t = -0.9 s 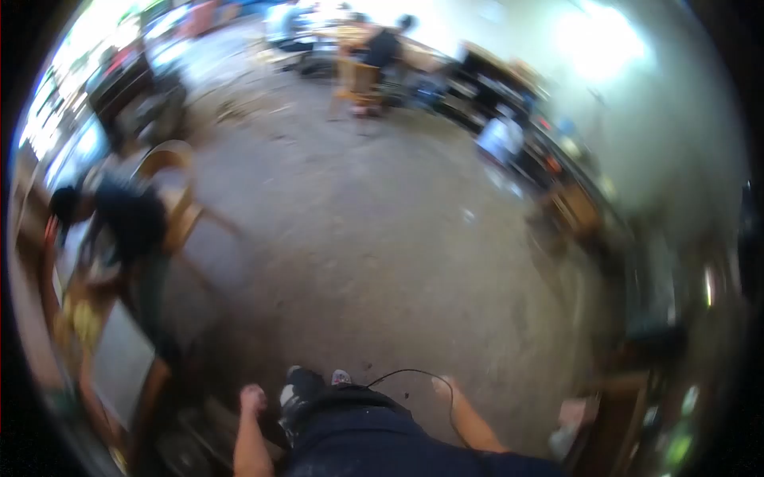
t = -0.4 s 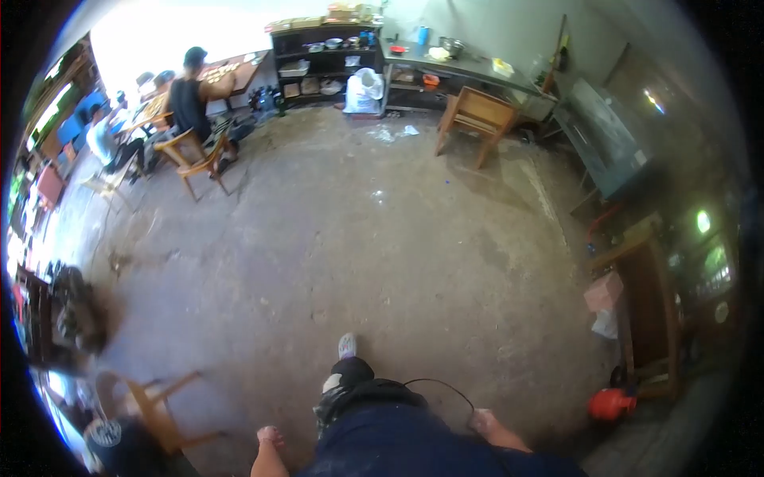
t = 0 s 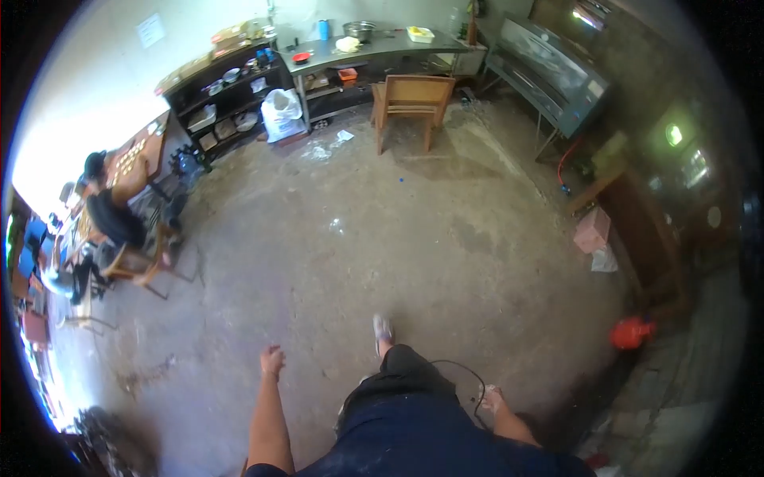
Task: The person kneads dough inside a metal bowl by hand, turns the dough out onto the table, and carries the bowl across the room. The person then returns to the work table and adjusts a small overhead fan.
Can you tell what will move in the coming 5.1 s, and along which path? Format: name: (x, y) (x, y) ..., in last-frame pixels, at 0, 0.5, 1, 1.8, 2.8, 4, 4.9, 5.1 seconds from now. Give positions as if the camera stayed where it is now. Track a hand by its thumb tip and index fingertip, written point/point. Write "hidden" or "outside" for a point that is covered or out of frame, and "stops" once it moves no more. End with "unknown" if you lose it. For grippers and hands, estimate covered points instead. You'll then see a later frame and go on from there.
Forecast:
left hand: (279, 350)/(280, 346) (289, 292)/(294, 296) (279, 191)/(284, 201) outside outside outside outside outside
right hand: (482, 387)/(479, 391) (463, 257)/(455, 259) (423, 178)/(424, 178) (399, 44)/(400, 42) (396, 38)/(398, 36) stops

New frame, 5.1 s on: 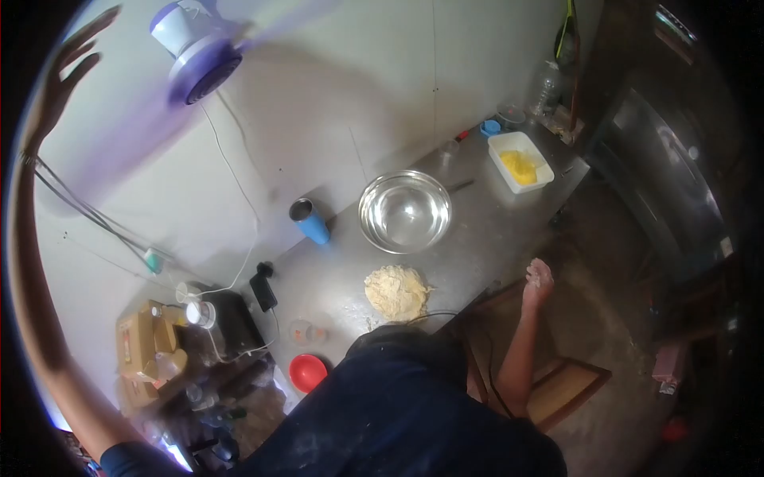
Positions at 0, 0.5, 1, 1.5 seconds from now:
metal mixing bowl: (405, 212) (405, 212) (411, 214) (539, 287)
left hand: (90, 63)/(109, 18) (27, 296)/(24, 274) (181, 374)/(178, 365) (306, 305)/(307, 301)
right hand: (534, 268)/(534, 260) (449, 231)/(453, 234) (445, 233)/(450, 238) (547, 324)/(548, 325)

